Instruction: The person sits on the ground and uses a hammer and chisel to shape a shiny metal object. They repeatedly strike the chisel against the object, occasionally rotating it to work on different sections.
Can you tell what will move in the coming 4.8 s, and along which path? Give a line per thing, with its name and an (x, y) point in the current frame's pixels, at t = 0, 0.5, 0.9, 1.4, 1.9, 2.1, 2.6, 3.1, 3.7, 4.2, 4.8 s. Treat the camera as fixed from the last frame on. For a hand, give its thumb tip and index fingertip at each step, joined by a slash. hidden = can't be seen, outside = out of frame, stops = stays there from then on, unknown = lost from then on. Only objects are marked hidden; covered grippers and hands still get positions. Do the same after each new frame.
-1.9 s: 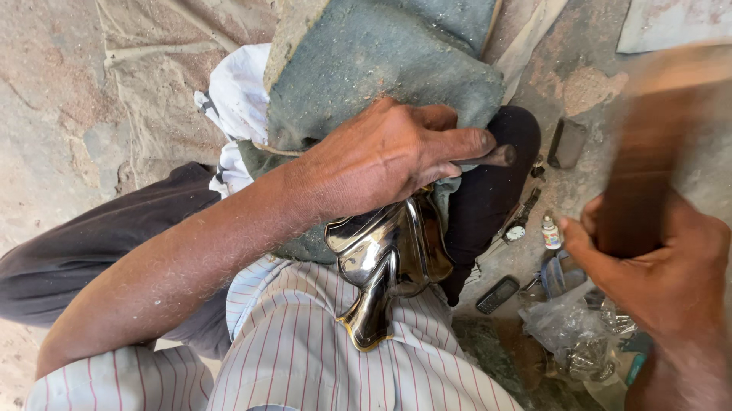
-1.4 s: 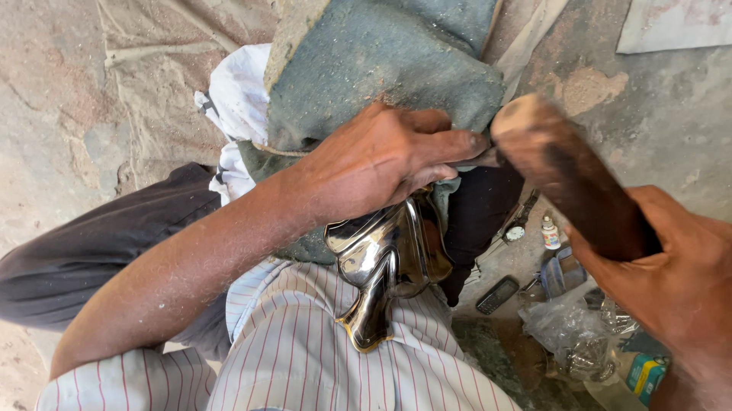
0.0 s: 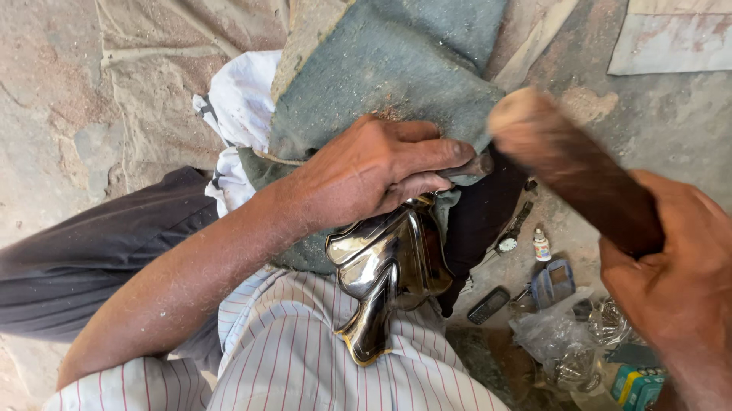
steel chisel: (469, 168) (448, 148) (467, 164) (450, 169) (459, 138) (464, 142) (462, 149) (459, 129) (456, 143) (455, 151) (405, 320)
wooden mallet stick: (578, 174) (652, 170) (577, 176) (661, 147) (662, 148) (707, 136) (707, 103) outside (637, 131) (706, 99) (580, 169)
left hand: (450, 190)/(471, 154) (443, 183)/(461, 145) (452, 184)/(475, 145) (443, 190)/(453, 156) (446, 170)/(462, 125) (454, 173)/(474, 124) (456, 179)/(459, 137) (457, 166)/(458, 120) (453, 174)/(456, 129) (448, 177)/(447, 140) (386, 317)/(394, 307)
right hand: (602, 230)/(623, 195) (606, 223)/(637, 194) (613, 213)/(632, 169) (629, 222)/(637, 176) (653, 212)/(675, 179) (660, 191)/(671, 168) (704, 209)/(700, 165) (709, 187)/(720, 177) (714, 199)/(715, 145) (716, 201)/(714, 144) (535, 216)/(565, 183)

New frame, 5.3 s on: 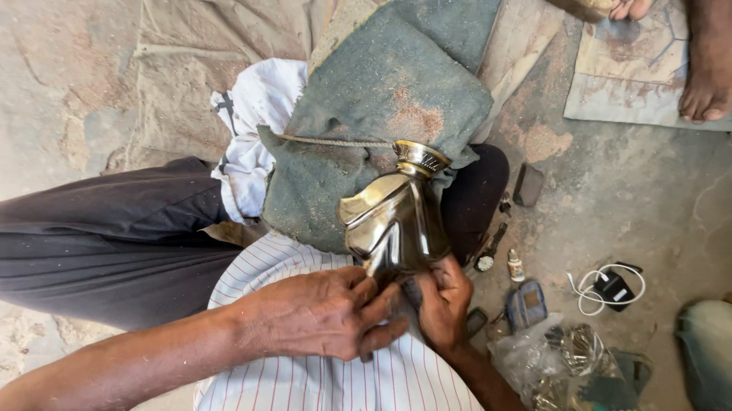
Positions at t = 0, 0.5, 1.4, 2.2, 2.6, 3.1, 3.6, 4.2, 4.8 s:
shiny fluted metal vase: (396, 221) (370, 221) (381, 224) (378, 229) (417, 241) (422, 231) (405, 217) (404, 199) (409, 203)
steel chisel: (368, 342) (286, 288) (273, 91) (293, 112) (389, 163) (393, 181) (379, 180) (364, 178) (344, 176)
thin white rope: (337, 143) (337, 143) (320, 127) (361, 142) (319, 152) (328, 142) (308, 131) stops
left hand: (358, 318)/(401, 314) (330, 294)/(334, 273) (301, 97)/(309, 87) (347, 132)/(330, 139) (403, 209)/(414, 166) (409, 186)/(423, 162) (372, 178)/(384, 153) (359, 178)/(364, 151) (352, 182)/(370, 161)
right hand: (421, 266)/(417, 254) (408, 259)/(394, 274) (371, 276)/(364, 245) (373, 283)/(370, 253) (384, 280)/(384, 249) (381, 273)/(370, 246) (450, 249)/(447, 230) (433, 271)/(311, 215) (340, 152)/(379, 138)

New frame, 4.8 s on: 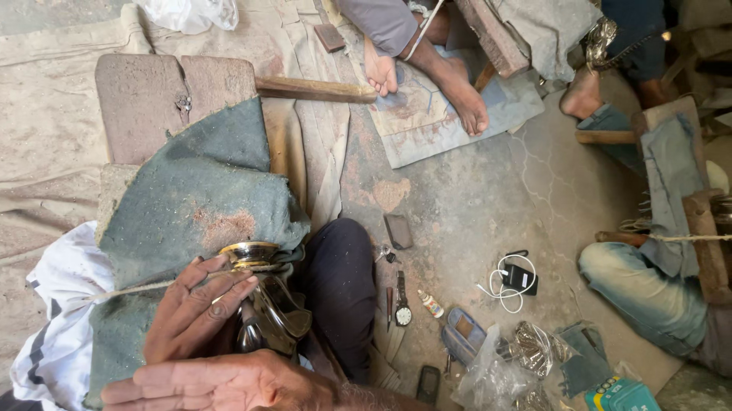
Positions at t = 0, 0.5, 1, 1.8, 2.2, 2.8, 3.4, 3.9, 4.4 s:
shiny fluted metal vase: (268, 308) (269, 308) (270, 308) (260, 326) (256, 321) (257, 340) stops
steel chisel: (220, 308) (245, 312) (248, 309) (218, 312) (195, 297) (196, 237) (317, 233) (341, 239) (342, 237)
wooden mallet stick: (325, 361) (325, 361) (325, 361) (325, 361) (325, 361) (325, 361) (377, 301) (432, 253) (428, 245)
left hand: (232, 309)/(239, 281) (239, 308)/(244, 281) (239, 307)/(245, 279) (227, 300)/(237, 275) (217, 297)/(217, 271) (223, 256)/(210, 252) (313, 249)/(322, 221) (317, 239)/(342, 221) (310, 231)/(343, 216)
right hand: (199, 288)/(230, 259) (201, 294)/(228, 267) (254, 268)/(272, 245) (476, 198)/(420, 159) (473, 194)/(419, 158) (369, 276)/(362, 244) (400, 331)/(392, 277) (407, 310)/(417, 283) (413, 297)/(423, 277)

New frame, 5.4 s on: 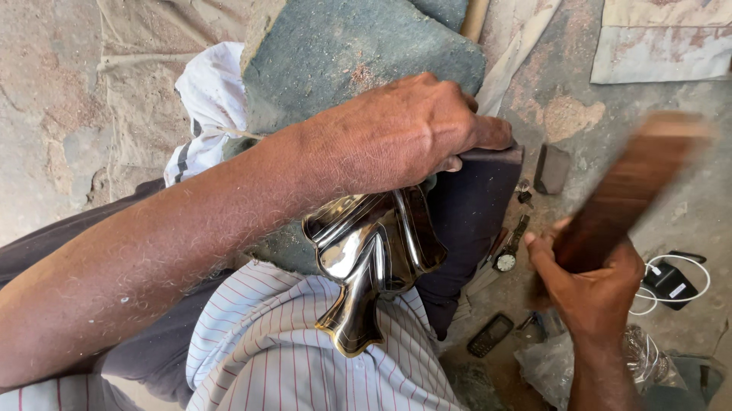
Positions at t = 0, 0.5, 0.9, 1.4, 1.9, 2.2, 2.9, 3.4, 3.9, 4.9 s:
steel chisel: (492, 155) (494, 149) (489, 149) (496, 149) (493, 141) (500, 139) (500, 128) (494, 128) (487, 119) (472, 106)
wooden mallet stick: (618, 203) (568, 194) (580, 191) (625, 190) (630, 178) (651, 174) (690, 141) (596, 163) (707, 125) (649, 121)
left hand: (467, 144)/(510, 127) (466, 159)/(508, 127) (462, 162)/(507, 130) (467, 164)/(513, 130) (466, 168)/(511, 122) (469, 165)/(513, 119) (476, 161)/(516, 101) (475, 161)/(513, 102) (474, 157)/(498, 94) (463, 147)/(473, 92)
right hand: (529, 240)/(553, 229) (536, 240)/(558, 230) (542, 239)/(565, 227) (558, 238)/(580, 226) (569, 230)/(596, 218) (594, 231)/(619, 218) (621, 223)/(658, 210) (640, 221)/(676, 214) (665, 220)/(704, 224) (730, 212)/outside

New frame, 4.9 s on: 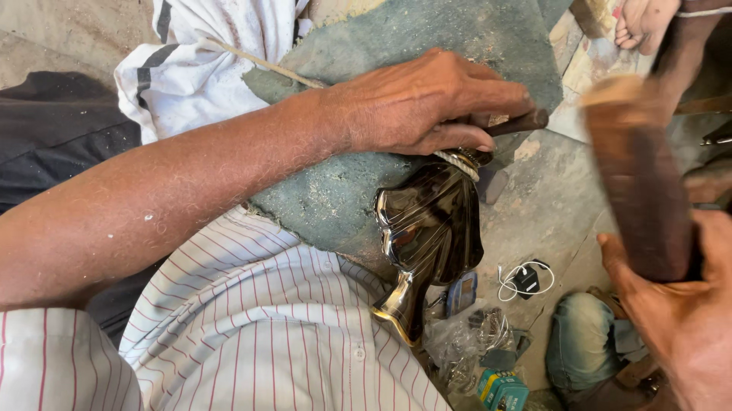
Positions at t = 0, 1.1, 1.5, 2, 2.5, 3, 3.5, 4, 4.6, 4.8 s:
steel chisel: (512, 124) (460, 38) (507, 149) (492, 176) (495, 183) (493, 168) (497, 169) (505, 165) (501, 153) (496, 161)
wooden mallet stick: (638, 183) (523, 215) (538, 218) (512, 211) (496, 196) (531, 212) (537, 222) (519, 187) (559, 218) (556, 181)
left hand: (490, 157)/(519, 113) (469, 77)/(454, 63) (481, 160)/(523, 133) (479, 148)/(471, 153) (482, 158)/(478, 151) (481, 139)/(498, 144) (476, 148)/(505, 148) (482, 139)/(518, 141) (480, 141)/(512, 135) (477, 131)/(510, 143)
right hand: (615, 245)/(644, 238) (478, 229)/(493, 220) (460, 239)/(486, 217) (436, 224)/(463, 216) (437, 227)/(462, 211) (469, 236)/(490, 223) (478, 219)/(505, 208) (494, 224)/(512, 210) (507, 219)/(527, 211) (503, 206)/(522, 196)

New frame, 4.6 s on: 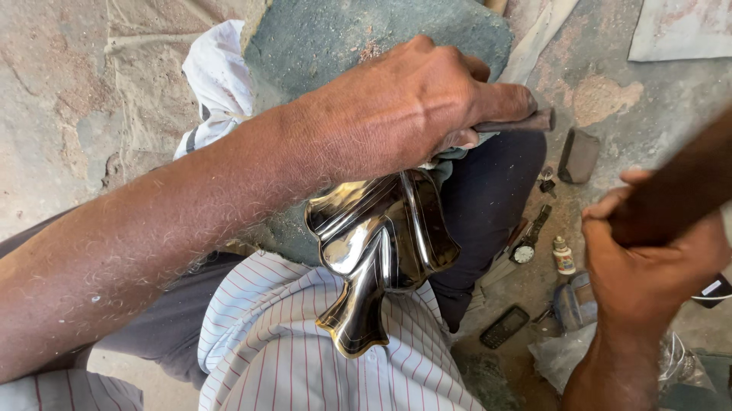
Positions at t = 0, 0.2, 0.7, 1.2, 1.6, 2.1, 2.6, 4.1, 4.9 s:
steel chisel: (517, 122) (513, 134) (505, 119) (454, 96) (476, 93) (483, 113) (475, 113) (456, 104) (474, 81)
wooden mallet stick: (681, 183) (660, 131) (641, 114) (682, 219) (640, 166) (699, 62) (587, 117) (648, 139) outside
left hand: (481, 118)/(529, 97) (472, 108)/(530, 106) (469, 128)/(510, 96) (441, 132)/(467, 109) (455, 128)/(489, 68) (466, 138)/(508, 84) (455, 139)/(489, 86) (442, 137)/(454, 81) (457, 119)/(473, 53)
right hand: (595, 200)/(620, 183) (586, 184)/(607, 165) (609, 191)/(633, 171) (588, 210)/(625, 187) (563, 217)/(600, 187) (576, 192)/(610, 157) (598, 197)/(640, 175) (661, 229)/(688, 213) outside

